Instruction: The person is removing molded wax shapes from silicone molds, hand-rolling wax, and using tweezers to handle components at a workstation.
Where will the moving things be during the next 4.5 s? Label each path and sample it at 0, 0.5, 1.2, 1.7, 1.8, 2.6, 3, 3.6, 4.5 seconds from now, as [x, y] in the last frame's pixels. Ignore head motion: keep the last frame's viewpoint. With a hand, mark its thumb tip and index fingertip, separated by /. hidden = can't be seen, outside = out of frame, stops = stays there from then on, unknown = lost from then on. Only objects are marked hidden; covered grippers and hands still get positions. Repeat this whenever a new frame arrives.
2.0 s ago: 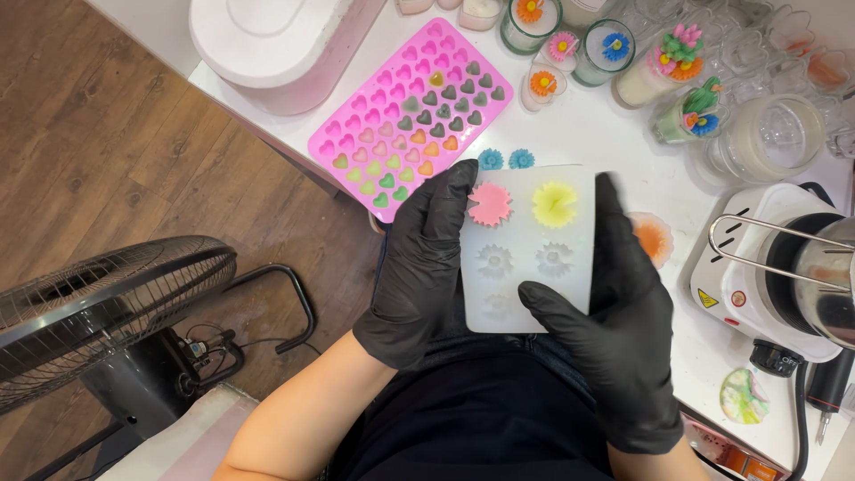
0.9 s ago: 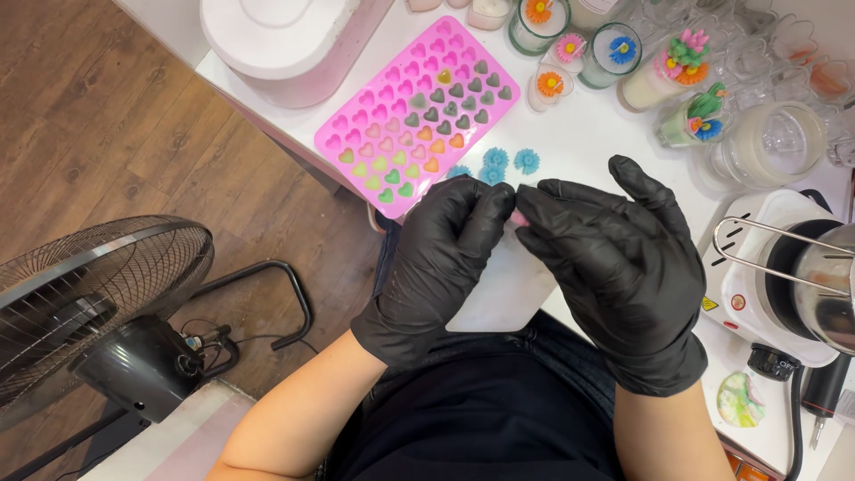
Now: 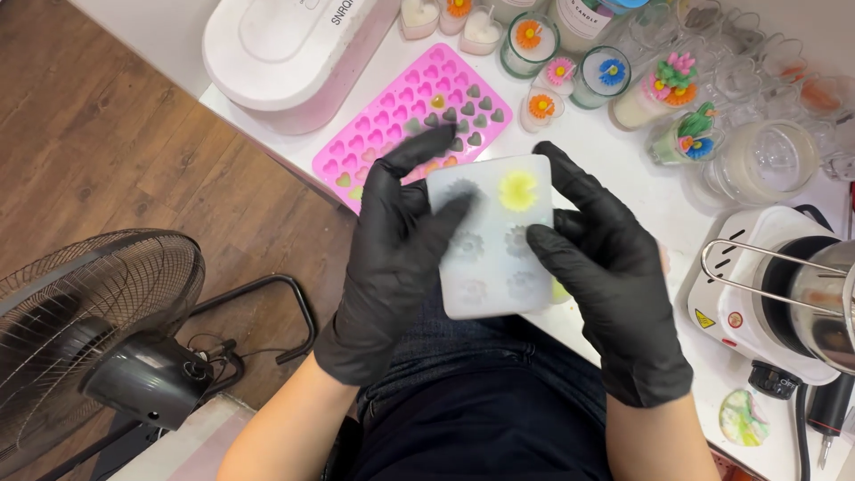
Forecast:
white silicone flower mold: [492, 237] [511, 251] [510, 254] [506, 166] [548, 161] [589, 190] stops
pink silicone heart mold: [414, 120] [414, 120] [414, 120] [414, 120] [414, 120] [414, 120] [414, 120] [414, 120] [385, 168]
left hand: [466, 208]/[441, 141] [524, 258]/[512, 164] [523, 257]/[511, 179] [523, 162]/[512, 74] [564, 152]/[560, 70] [583, 187]/[555, 152] [457, 160]/[460, 141] [281, 211]/[260, 181] [378, 260]/[378, 269]
right hand: [529, 243]/[546, 163] [560, 260]/[579, 193] [552, 256]/[569, 189] [562, 334]/[569, 272] [551, 372]/[547, 314] [562, 403]/[552, 361] [562, 383]/[555, 355] [528, 376]/[534, 366] [494, 233]/[499, 201]

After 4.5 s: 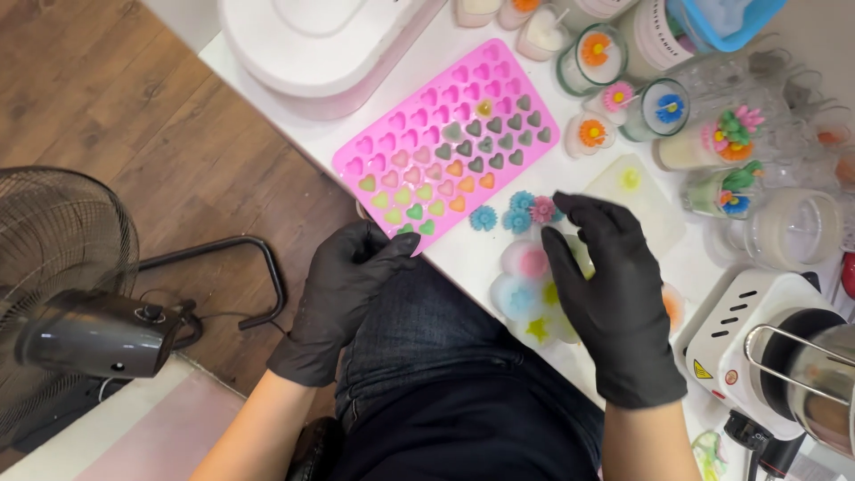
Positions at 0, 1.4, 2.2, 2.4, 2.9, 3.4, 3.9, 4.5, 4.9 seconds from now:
pink wax flower: [542, 210] [606, 200] [631, 204] [642, 212] [662, 203] [626, 213] [638, 212] [614, 199] [596, 189]
bunch of blue wax flowers: [521, 212] [575, 194] [613, 220] [626, 232] [625, 222] [602, 233] [612, 232] [589, 231] [585, 205]
blue wax flower: [484, 218] hidden [575, 191] [567, 199] [590, 194] [604, 198] [618, 201] [596, 182] [580, 168]
pink silicone heart mold: [446, 146] [459, 133] stops
left hand: [411, 242]/[405, 250] [563, 210]/[563, 189] [560, 199]/[587, 167] [548, 210]/[582, 181] [587, 214]/[621, 180] [613, 170]/[650, 132] [510, 218]/[510, 217] [601, 249]/[643, 185] [541, 155]/[584, 152]
right hand: [549, 237]/[562, 204] [625, 206]/[612, 184] [660, 201]/[635, 183] [674, 200]/[643, 179] [680, 202]/[645, 168] [661, 201]/[611, 177] [673, 203]/[614, 177] [622, 209]/[593, 188] [635, 172]/[590, 147]

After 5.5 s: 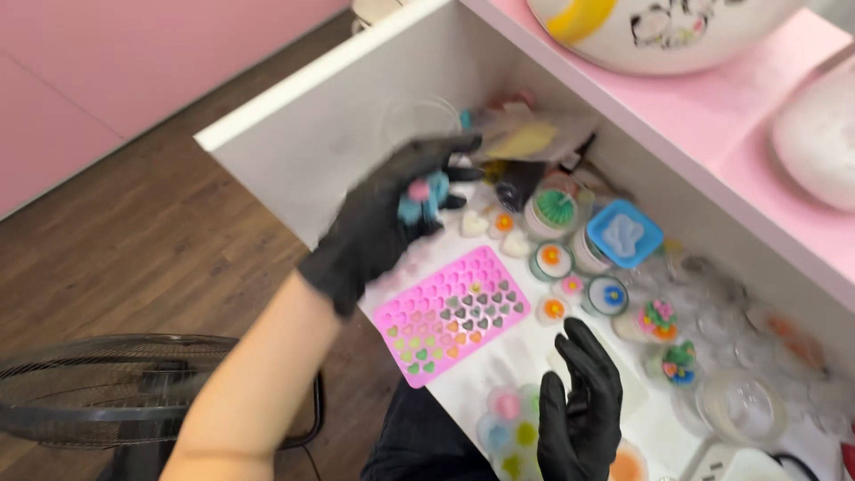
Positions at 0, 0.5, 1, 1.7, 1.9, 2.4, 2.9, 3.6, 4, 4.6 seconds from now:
bunch of blue wax flowers: [422, 203] [411, 192] [400, 181] stops
pink silicone heart mold: [450, 314] [450, 314] [450, 314] [454, 293] stops
green wax heart: [419, 355] [419, 355] [419, 355] [419, 355] [419, 355] [419, 355] [419, 355] [434, 358] [468, 345] [518, 365]
left hand: [436, 147]/[469, 137] [441, 131]/[434, 113] [445, 117]/[414, 122] [415, 364]/[420, 359] [415, 369]/[416, 364] [411, 368]/[415, 358] [414, 371]/[416, 364] [421, 376]/[423, 371] [417, 370]/[414, 369] [446, 373]/[441, 338]

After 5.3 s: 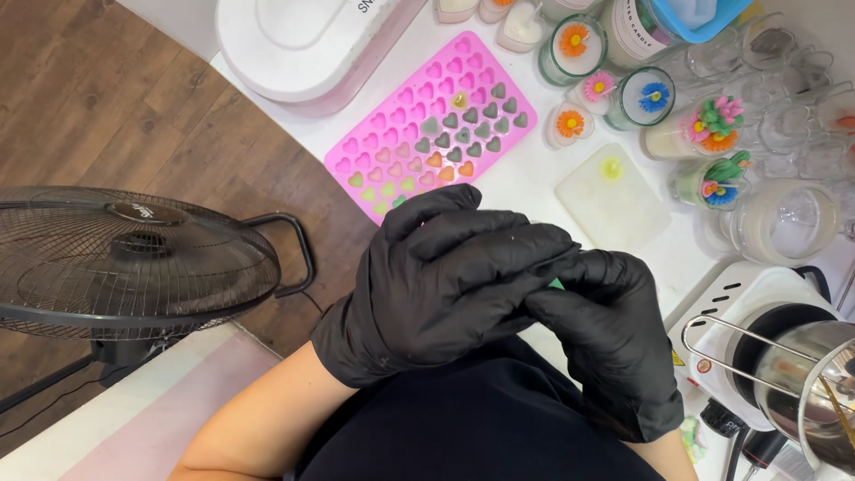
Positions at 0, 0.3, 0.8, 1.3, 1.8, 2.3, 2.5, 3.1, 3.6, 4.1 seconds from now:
green wax heart: [556, 283] [559, 294] [575, 290] hidden hidden hidden hidden hidden hidden hidden
left hand: [540, 308]/[556, 267] [533, 321]/[554, 285] [545, 318]/[539, 218] [553, 324]/[557, 234] outside outside [236, 43]/[225, 50] [305, 144]/[288, 143] outside outside
right hand: [536, 298]/[539, 276] [536, 312]/[536, 283] [533, 292]/[571, 236] [531, 318]/[578, 268] [534, 291]/[565, 233] [534, 268]/[551, 212] [498, 282]/[505, 230] [444, 283]/[436, 226] [462, 280]/[460, 233] [462, 296]/[455, 245]

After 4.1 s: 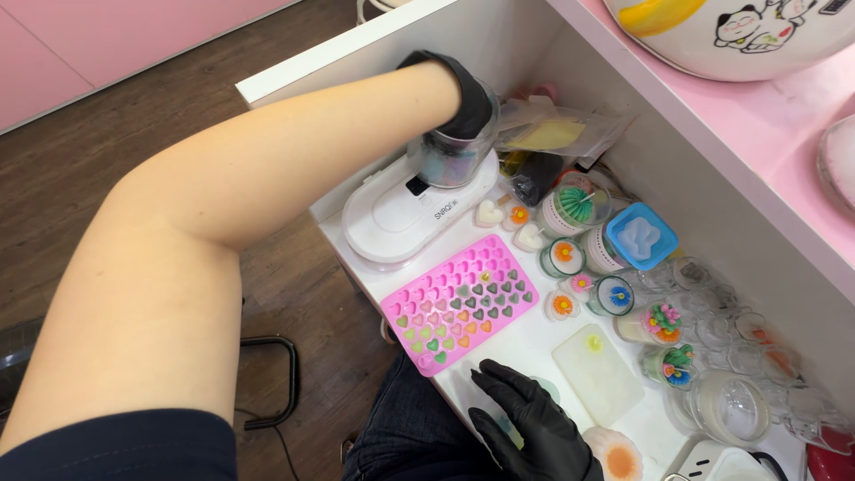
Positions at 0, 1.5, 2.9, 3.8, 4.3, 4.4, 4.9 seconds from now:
pink silicone heart mold: [460, 305] [464, 291] [465, 290] stops
light green wax heart: [425, 338] [425, 338] [425, 338] [435, 353] stops
left hand: [465, 91]/[462, 86] [423, 360]/[418, 355] [422, 363]/[416, 352] [422, 364]/[424, 353] [428, 365]/[419, 361] [429, 364]/[418, 359] [424, 363]/[406, 348]
right hand: [476, 422]/[476, 372] [446, 399]/[435, 363] [437, 364]/[439, 338] [439, 367]/[438, 331] [440, 365]/[436, 328] [439, 365]/[436, 329] [434, 371]/[432, 338]

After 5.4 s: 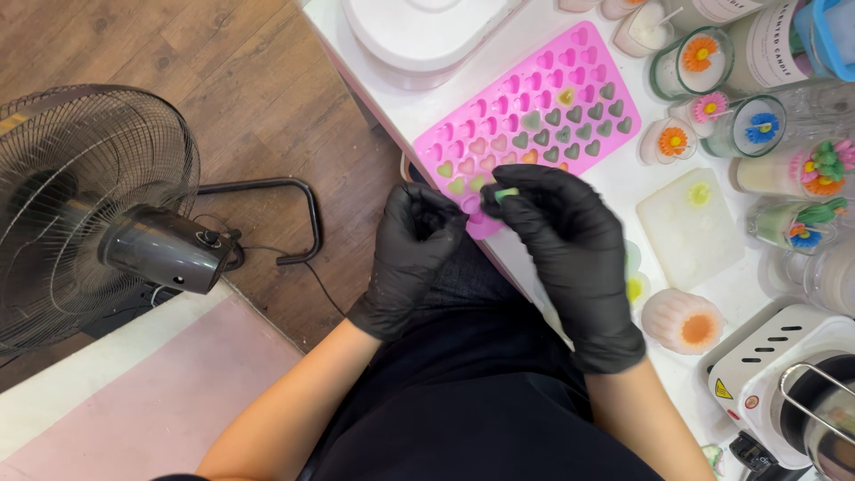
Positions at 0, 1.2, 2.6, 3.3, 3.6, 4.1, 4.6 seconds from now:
pink silicone heart mold: [526, 123] [572, 141] stops
light green wax heart: [506, 194] [648, 313] hidden [763, 454] [770, 458] [781, 466] [775, 477]
left hand: [461, 219]/[439, 203] [628, 339]/[628, 297] [728, 437]/[732, 332] [718, 479]/[744, 342] outside/[766, 350] outside/[765, 350] outside/[785, 365]
right hand: [506, 207]/[510, 175] [623, 335]/[683, 308] [698, 435]/[767, 410] [709, 473]/[769, 437] [701, 471]/[732, 431] [702, 450]/[748, 416] outside/[744, 444]

